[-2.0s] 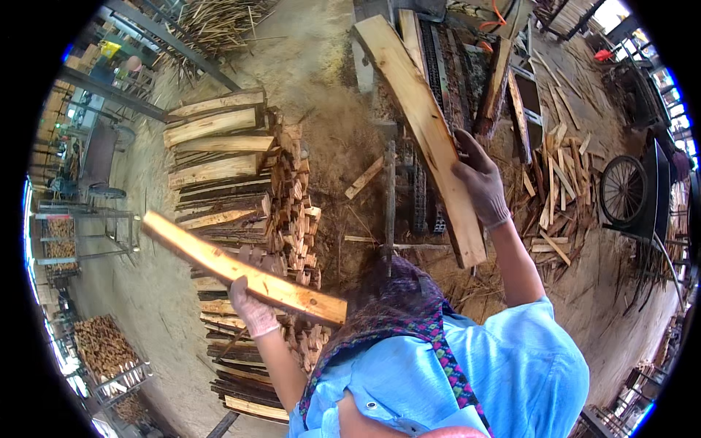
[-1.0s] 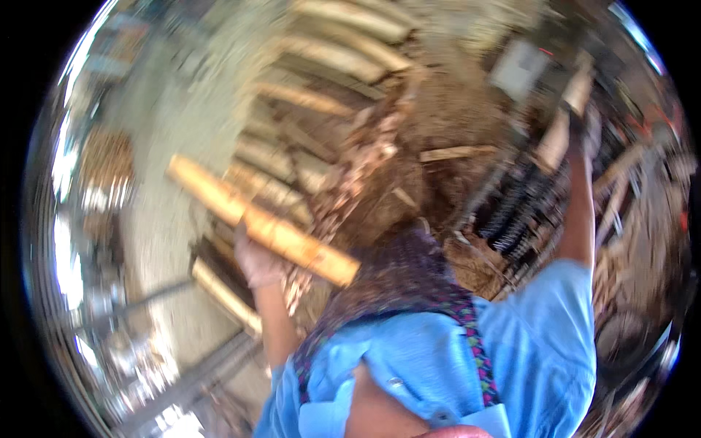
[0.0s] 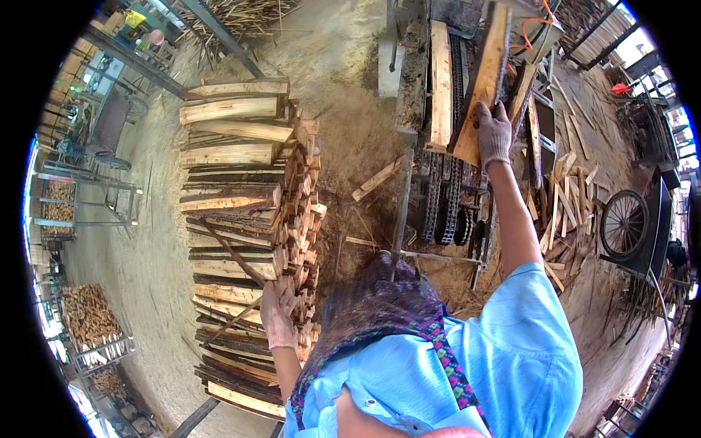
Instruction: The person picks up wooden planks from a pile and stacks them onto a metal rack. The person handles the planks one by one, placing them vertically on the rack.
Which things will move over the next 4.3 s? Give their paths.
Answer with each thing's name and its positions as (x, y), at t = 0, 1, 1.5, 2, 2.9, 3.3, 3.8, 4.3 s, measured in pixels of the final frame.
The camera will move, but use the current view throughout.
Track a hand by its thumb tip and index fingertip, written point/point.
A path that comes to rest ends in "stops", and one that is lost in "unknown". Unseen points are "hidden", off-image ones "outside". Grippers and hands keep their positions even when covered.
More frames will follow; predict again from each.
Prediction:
knotty golden plank with bark edge: (484, 85) (442, 105) (442, 105) (442, 105) (442, 105) hidden hidden hidden
narrow yellow wooden plank: hidden (251, 393) (249, 404) (224, 365) (457, 62) (442, 111) stops
left hand: (266, 284)/(273, 280) (292, 395)/(277, 414) (301, 402)/(285, 404) (283, 400)/(270, 395) (259, 377)/(254, 375) (274, 405)/(273, 410) (257, 396)/(260, 402) (264, 390)/(261, 400)
right hand: (481, 101)/(489, 98) (384, 163)/(392, 140) (282, 357)/(273, 340) (247, 370)/(246, 359) (478, 103)/(476, 91) (465, 73)/(470, 62) (390, 227)/(393, 201) (280, 385)/(269, 368)

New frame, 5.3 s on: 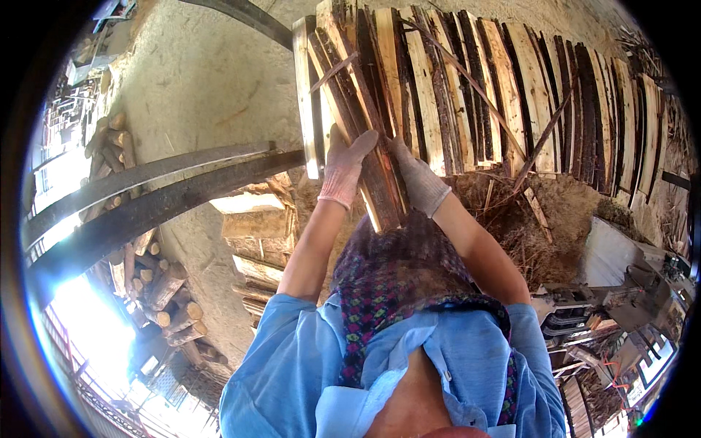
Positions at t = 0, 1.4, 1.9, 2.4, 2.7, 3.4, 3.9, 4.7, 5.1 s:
bundle of golden bark-edged planks: (356, 120) (455, 115) (583, 198) (596, 359) (599, 349) (614, 322) (620, 323) (610, 326) (610, 326)
bundle of pale bark-edged planks: hidden hidden hidden hidden hidden hidden hidden (360, 93) (342, 84)
left hand: (373, 132)/(348, 121) (436, 151)/(424, 129) (558, 215)/(558, 162) (578, 340)/(615, 314) (541, 234)/(544, 203) (500, 214)/(485, 186) (554, 230)/(546, 212) (452, 183)/(436, 166) (359, 126)/(311, 104)
right hand: (384, 155)/(380, 145) (430, 206)/(480, 172) (530, 266)/(573, 240) (589, 347)/(585, 338) (599, 345)/(594, 337) (619, 309)/(606, 313) (620, 305)/(611, 317) (609, 317)/(607, 324) (589, 284)/(603, 284)

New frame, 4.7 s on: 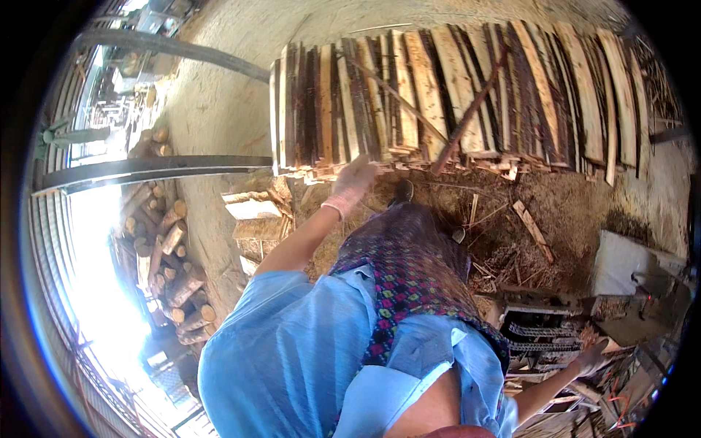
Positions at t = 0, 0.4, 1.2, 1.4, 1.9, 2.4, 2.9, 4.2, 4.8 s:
bundle of pale bark-edged planks: (291, 104) (292, 101) (280, 106) (328, 87) (462, 144) (531, 169) (573, 220) (588, 362) (554, 376)
left hand: (372, 167)/(367, 158) (314, 134)/(283, 119) (294, 134)/(292, 125) (329, 146)/(337, 120) (417, 200)/(442, 159) (466, 213)/(494, 161) (497, 220)/(513, 204) (544, 332)/(570, 324) (533, 273)/(546, 259)
right hand: (611, 339)/(611, 349) (555, 279)/(578, 279) (451, 208)/(472, 196) (373, 143)/(415, 125) (461, 156)/(482, 152) (578, 275)/(572, 245) (580, 230)/(571, 198) (575, 336)/(575, 334) (575, 370)/(561, 364)

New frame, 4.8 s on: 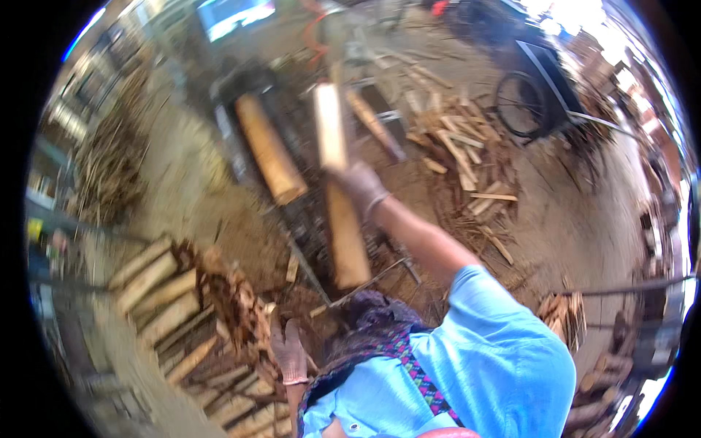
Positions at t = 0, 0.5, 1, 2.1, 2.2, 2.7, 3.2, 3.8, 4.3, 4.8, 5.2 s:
bundle of pale bark-edged planks: (340, 184) (274, 142) (316, 120) (270, 165) stops
bundle of thick dark-barked planks: hidden hidden hidden hidden hidden outside outside outside outside outside (235, 414)
left hand: (290, 324)/(276, 311) (312, 402)/(308, 396) (307, 382)/(308, 380) (294, 402)/(295, 400) (305, 420)/(303, 419) outside outside outside outside outside/(263, 426) (291, 424)/(245, 408)
right hand: (315, 171)/(331, 177) (260, 135)/(280, 129) (274, 147)/(273, 138) (325, 367)/(315, 348) (325, 373)/(313, 358) (323, 387)/(317, 376) (331, 413)/(322, 404) (331, 397)/(325, 387) outside (274, 436)/(265, 430) (257, 407)/(244, 399)

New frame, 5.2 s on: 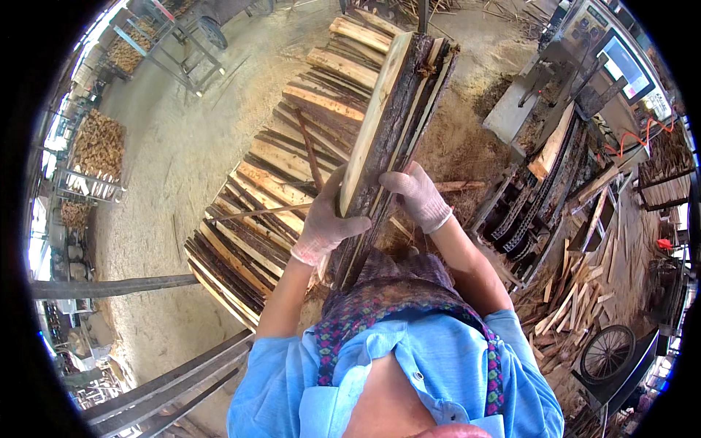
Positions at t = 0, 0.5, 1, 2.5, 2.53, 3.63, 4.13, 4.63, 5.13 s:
bundle of thick dark-barked planks: (390, 151) (385, 142) (470, 151) (554, 146) (550, 142) (557, 147) stops
broad yellow wooden plank: hidden hidden hidden hidden hidden (218, 298) (218, 298) (224, 293) (298, 219)
left hand: (371, 222)/(348, 167) (380, 173)/(352, 154) (449, 173)/(439, 155) (339, 246)/(336, 245) (336, 246)/(335, 248) (249, 286)/(229, 302) (251, 288)/(237, 296) (238, 300)/(239, 301) (244, 275)/(235, 257)
right hand: (383, 178)/(372, 163) (433, 143)/(439, 136) (471, 137)/(485, 147) (551, 130)/(555, 145) (550, 131)/(554, 146) (467, 183)/(481, 165) (409, 226)/(419, 205) (403, 238)/(410, 223) (406, 140)/(373, 144)

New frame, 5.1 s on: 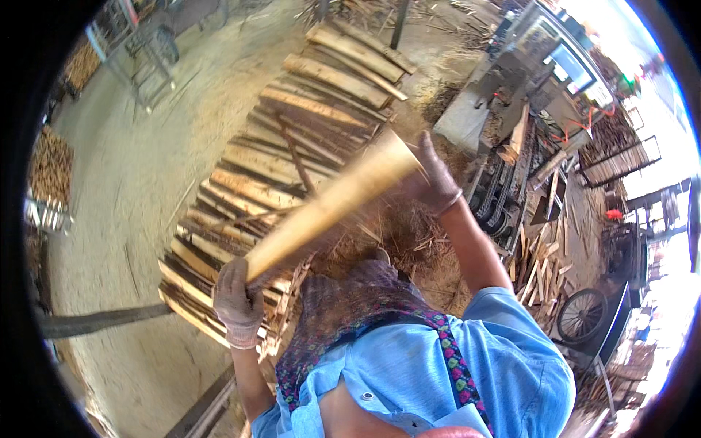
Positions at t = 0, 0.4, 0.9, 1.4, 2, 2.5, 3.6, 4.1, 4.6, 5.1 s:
broad yellow wooden plank: (329, 206) (393, 207) (540, 178) (508, 131) (519, 141) stops
bundle of thin bark-edged planks: (209, 301) (209, 301) (209, 301) (209, 301) (209, 301) (217, 298) (208, 233) (352, 162) (428, 149) (439, 140)
left hand: (252, 285)/(243, 262) (354, 189)/(365, 173) (394, 182)/(395, 152) (310, 274)/(285, 267) (256, 320)/(241, 336) (243, 300)/(237, 313) (249, 280)/(229, 275) (364, 226)/(337, 189) (422, 203)/(393, 173) (437, 198)/(411, 167)
right hand: (430, 129)/(384, 137) (456, 249)/(431, 222) (533, 197)/(532, 194) (507, 135)/(513, 140) (495, 148)/(502, 135) (410, 196)/(413, 177) (279, 233)/(282, 208) (347, 164)/(341, 164) (432, 146)/(414, 142) (450, 136)/(431, 131)

